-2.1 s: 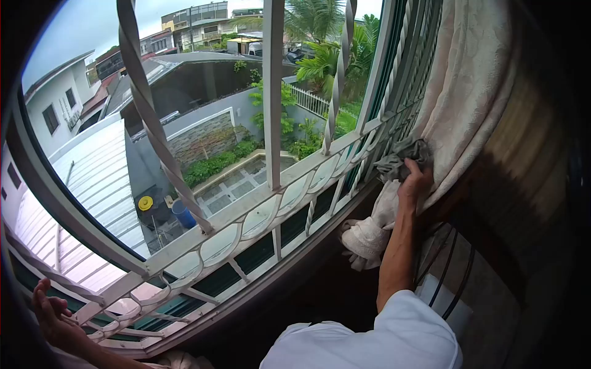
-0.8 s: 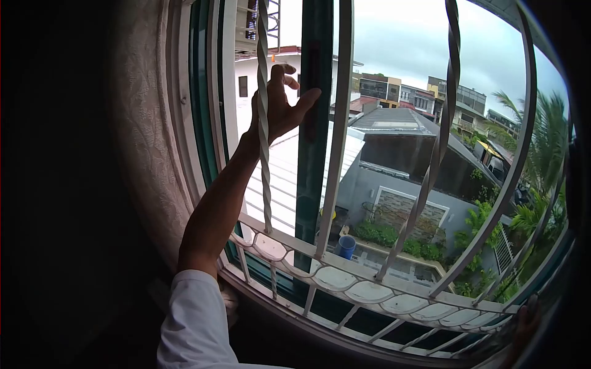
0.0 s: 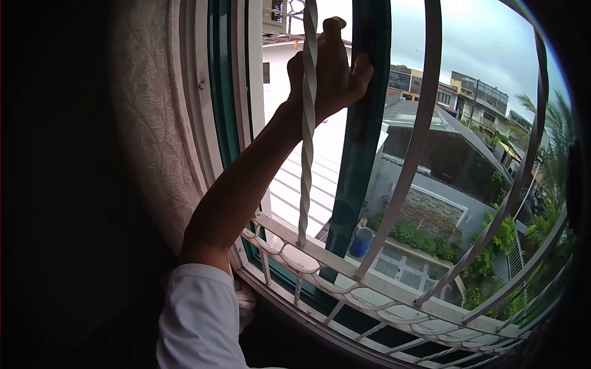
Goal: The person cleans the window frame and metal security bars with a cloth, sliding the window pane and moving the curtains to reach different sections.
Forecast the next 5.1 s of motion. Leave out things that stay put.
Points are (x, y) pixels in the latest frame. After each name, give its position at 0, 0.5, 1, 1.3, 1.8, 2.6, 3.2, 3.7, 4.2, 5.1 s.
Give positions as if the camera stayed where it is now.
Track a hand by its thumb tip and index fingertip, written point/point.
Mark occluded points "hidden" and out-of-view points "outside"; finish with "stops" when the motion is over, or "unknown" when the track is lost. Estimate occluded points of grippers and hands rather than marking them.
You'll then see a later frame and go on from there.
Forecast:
grey cleaning cloth: hidden hidden hidden (437, 364) (368, 329) (369, 327) (368, 327) hidden hidden (367, 327)
green-framed sliding window pane: (462, 148) (463, 153) (445, 142) (432, 134) (407, 231) (379, 219) (377, 221) hidden hidden (372, 128)
left hand: (361, 58)/(341, 25) (312, 49)/(280, 21) (221, 78)/(230, 73) (261, 69)/(288, 48) (268, 68)/(296, 55) (236, 74)/(250, 60) (225, 74)/(238, 59) unknown

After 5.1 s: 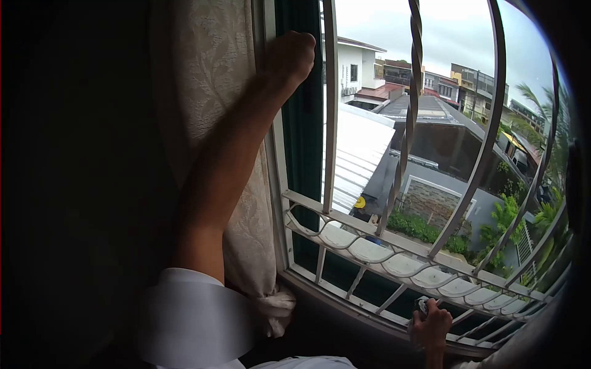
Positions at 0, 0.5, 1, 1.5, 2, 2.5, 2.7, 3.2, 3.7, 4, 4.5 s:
grey cleaning cloth: (421, 309) (420, 310) (420, 311) (419, 311) (421, 307) (421, 309) (422, 310) (420, 324) hidden hidden hidden
green-framed sliding window pane: (443, 129) (437, 122) (430, 119) stops
left hand: (304, 52)/(302, 54) (309, 91)/(303, 82) (306, 64)/(303, 71) (313, 52)/(310, 57) (306, 34)/(303, 37) (299, 63)/(305, 63) (296, 123)/(301, 110) (280, 198)/(288, 192) (333, 358)/(395, 272) outside/(441, 298) (403, 359)/(443, 276)
right hand: (417, 312)/(427, 308) (416, 310)/(427, 307) (418, 308)/(427, 307) (418, 307)/(427, 306) (419, 309)/(427, 306) (422, 311)/(428, 307) (423, 311)/(427, 308) (422, 330)/(435, 311) unknown

